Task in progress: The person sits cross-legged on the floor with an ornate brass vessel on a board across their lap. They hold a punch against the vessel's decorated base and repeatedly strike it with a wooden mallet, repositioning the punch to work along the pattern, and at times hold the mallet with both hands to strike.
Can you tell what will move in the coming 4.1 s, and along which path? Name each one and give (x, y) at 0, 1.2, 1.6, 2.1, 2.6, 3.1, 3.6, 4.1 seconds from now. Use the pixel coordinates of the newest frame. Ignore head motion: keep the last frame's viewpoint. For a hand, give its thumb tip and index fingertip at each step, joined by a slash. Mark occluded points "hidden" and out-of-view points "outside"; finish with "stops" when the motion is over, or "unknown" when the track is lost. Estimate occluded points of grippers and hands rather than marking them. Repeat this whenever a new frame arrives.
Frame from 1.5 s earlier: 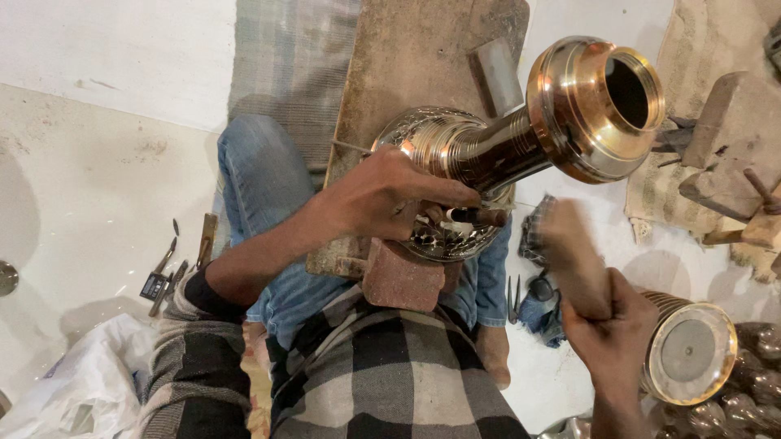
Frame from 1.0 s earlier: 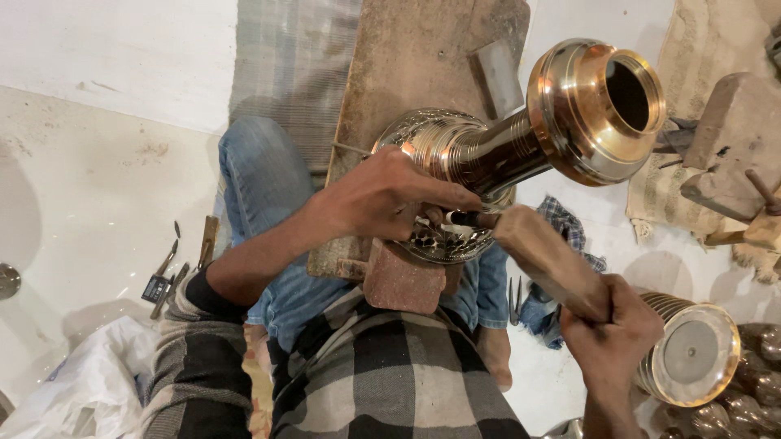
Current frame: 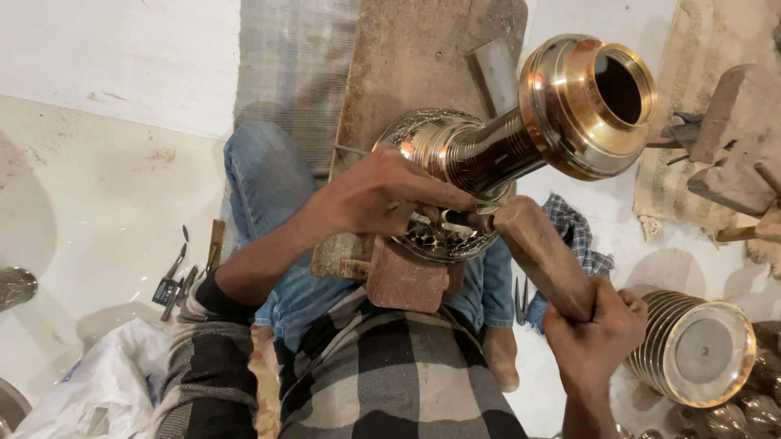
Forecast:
wooden mallet: (545, 257) (489, 244) (521, 258) (547, 265) (545, 257) (576, 281) (542, 260) (615, 291)
left hand: (411, 199)/(466, 202) (408, 203)/(472, 199) (409, 202)/(474, 201) (409, 202)/(488, 203) (408, 205)/(480, 207) (407, 205)/(475, 206) (415, 208)/(489, 213) (423, 212)/(494, 211)
right hand: (559, 305)/(578, 299) (467, 288)/(479, 276) (529, 287)/(539, 284) (531, 280)/(554, 282) (530, 279)/(554, 276) (528, 277)/(534, 277) (521, 277)/(536, 289) (534, 280)/(551, 283)

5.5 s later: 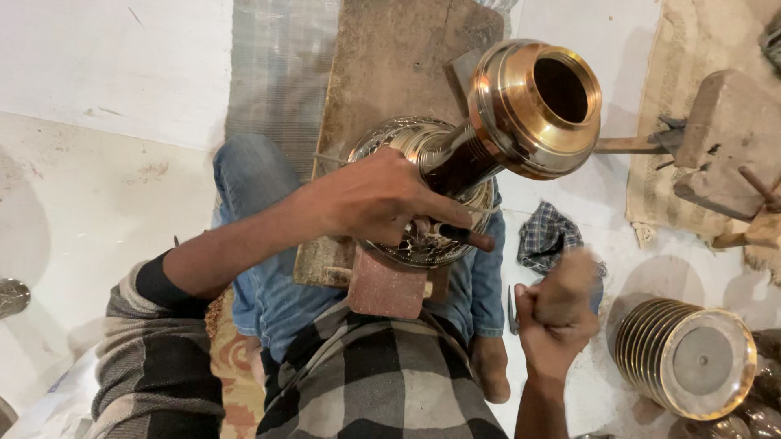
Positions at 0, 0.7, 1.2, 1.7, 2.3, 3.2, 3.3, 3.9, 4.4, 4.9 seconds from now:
wooden mallet: (567, 287) (525, 271) (540, 269) (635, 303) (510, 263) (556, 282) (569, 289) (605, 328) (619, 356) (639, 371)
metal punch with black grip: (461, 234) (458, 234) (462, 238) (457, 233) (459, 233) (470, 238) (469, 239) (469, 245) stops
left hand: (403, 216)/(469, 219) (412, 216)/(476, 222) (415, 212)/(475, 225) (409, 233)/(467, 217) (402, 205)/(472, 219) (412, 207)/(477, 219) (416, 209)/(481, 224) (419, 215)/(482, 232) (417, 211)/(482, 236) (419, 209)/(486, 238)
right hand: (521, 287)/(531, 293) (529, 294)/(539, 292) (518, 288)/(531, 287) (525, 291)/(548, 291) (479, 294)/(490, 293) (523, 299)/(527, 303) (527, 284)/(537, 308) (528, 294)/(541, 298) (536, 289)/(553, 296) (553, 297)/(571, 311)

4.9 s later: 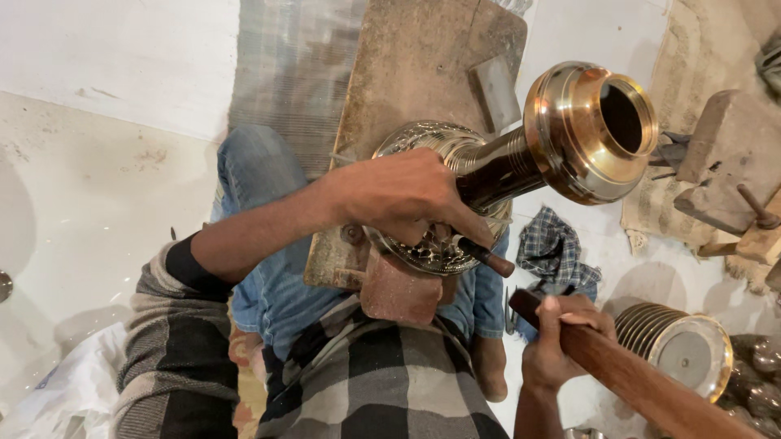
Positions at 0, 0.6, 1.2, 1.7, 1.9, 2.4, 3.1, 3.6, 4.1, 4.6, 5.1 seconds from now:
wooden mallet: (635, 376) (642, 376) (620, 370) (552, 283) (559, 284) (580, 274) (593, 282) (667, 342) (598, 300) (631, 325) (576, 295)
metal punch with black grip: (481, 254) (488, 250) (469, 191) (470, 230) (472, 223) (476, 228) (491, 234) (495, 233) (498, 237) (494, 242) (496, 250)
left hand: (427, 210)/(495, 243) (438, 217)/(502, 239) (444, 202)/(482, 171) (416, 200)/(474, 211) (417, 203)/(479, 210) (432, 208)/(486, 211) (451, 214)/(502, 216) (447, 211)/(509, 218) (457, 210)/(507, 223) (452, 216)/(506, 227) (451, 212)/(504, 235)
right hand: (554, 300)/(571, 316) (557, 302)/(578, 316) (517, 306)/(536, 313) (504, 305)/(518, 299) (518, 311)/(534, 308) (568, 294)/(589, 300) (536, 295)/(547, 298) (589, 293)/(633, 291) (554, 300)/(560, 298) (559, 294)/(575, 300) (567, 314)/(574, 321)

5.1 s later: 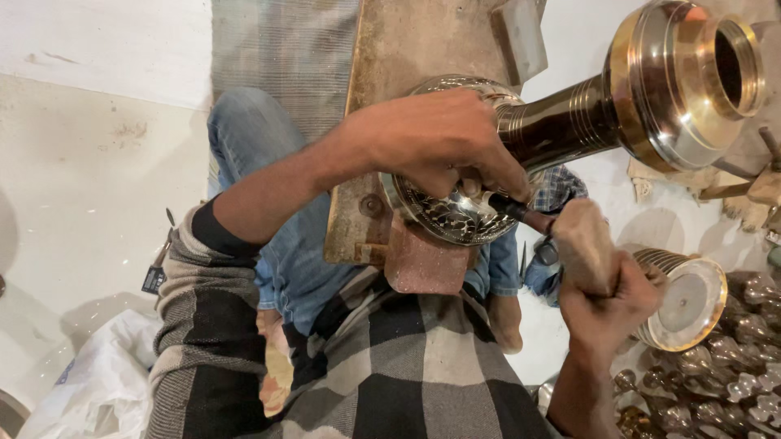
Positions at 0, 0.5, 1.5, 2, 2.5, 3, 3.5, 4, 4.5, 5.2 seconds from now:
wooden mallet: (586, 248) (640, 302) (687, 347) (666, 352) (680, 357) (670, 354) (593, 321) (565, 139) (692, 93) (550, 248)
metal punch with black grip: (516, 211) (516, 216) (517, 225) (516, 229) (520, 225) (517, 228) (362, 103) (292, 96) (318, 13) (333, 146)
thin grey cord: (353, 120) (353, 120) (353, 120) (353, 120) (353, 120) (353, 120) (353, 120) (433, 148) (461, 139) (531, 169)
left hand: (467, 174)/(525, 196) (471, 183)/(527, 202) (475, 184)/(532, 217) (476, 176)/(527, 214) (471, 189)/(518, 205) (466, 177)/(524, 215) (379, 143)/(382, 101) (309, 94)/(315, 84) (364, 11)/(362, 5) (351, 146)/(360, 128)
right hand: (576, 266)/(584, 273) (584, 252)/(599, 259) (590, 266)/(608, 274) (577, 275)/(590, 278) (586, 273)/(599, 288) (585, 290)/(598, 297) (489, 261)/(506, 263) (495, 165)/(499, 160) (550, 102)/(578, 99) (460, 236)/(477, 227)

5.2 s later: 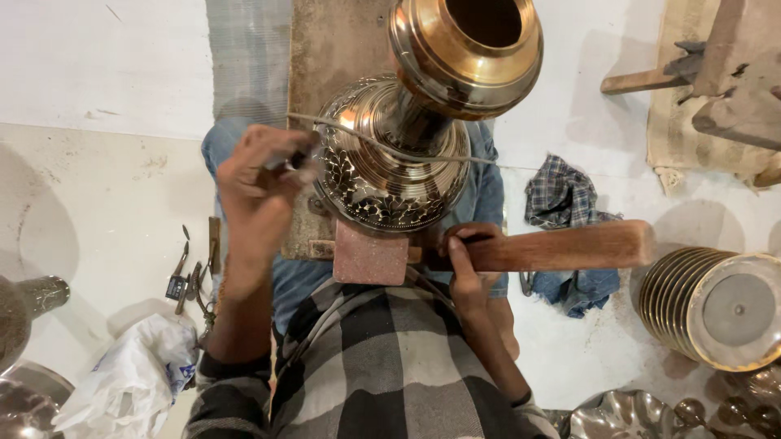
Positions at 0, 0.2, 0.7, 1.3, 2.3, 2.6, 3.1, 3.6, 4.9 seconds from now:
wooden mallet: (549, 249) (532, 227) (487, 222) (480, 208) (538, 200) (582, 182) (552, 195) (531, 206) (574, 217)
metal punch with black grip: (297, 157) (419, 150) (425, 164) (425, 159) (431, 175) (439, 174) (443, 180) (437, 188) (453, 185)
left hand: (317, 156)/(316, 138) (401, 186)/(417, 147) (390, 182)/(423, 150) (384, 204)/(418, 135) (393, 216)/(421, 154) (392, 217)/(423, 156) (395, 225)/(429, 161) (397, 230)/(428, 169) (389, 224)/(436, 167)
right hand: (453, 241)/(469, 230) (460, 243)/(471, 229) (471, 257)/(483, 248) (506, 265)/(516, 213) (598, 255)/(600, 179) (593, 253)/(597, 179) (581, 251)/(584, 181) (580, 272)/(583, 195) (572, 274)/(583, 213)

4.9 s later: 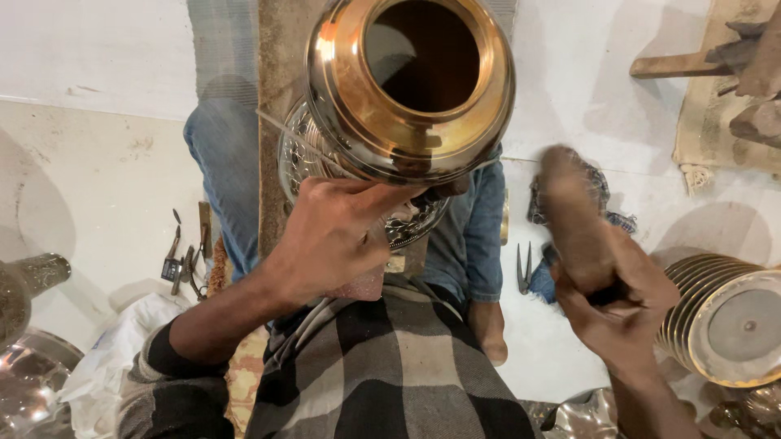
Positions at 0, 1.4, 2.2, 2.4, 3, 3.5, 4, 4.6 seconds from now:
wooden mallet: (577, 226) (608, 223) (570, 225) (610, 221) (576, 227) (601, 227) (627, 228) (580, 233)
metal punch with black grip: (444, 189) (455, 190) (463, 192) (463, 193) (469, 195) (462, 192) (457, 197) (462, 192)
left hand: (375, 226)/(425, 169) (383, 211)/(447, 165) (391, 201)/(459, 166) (388, 199)/(459, 165) (396, 192)/(468, 171) (388, 199)/(465, 167) (384, 197)/(466, 173) (386, 187)/(469, 175)
right hand: (569, 284)/(586, 224) (569, 288)/(597, 237) (574, 274)/(594, 228) (581, 277)/(610, 224) (569, 265)/(598, 239) (565, 268)/(597, 234) (561, 265)/(586, 240) (561, 277)/(593, 244)

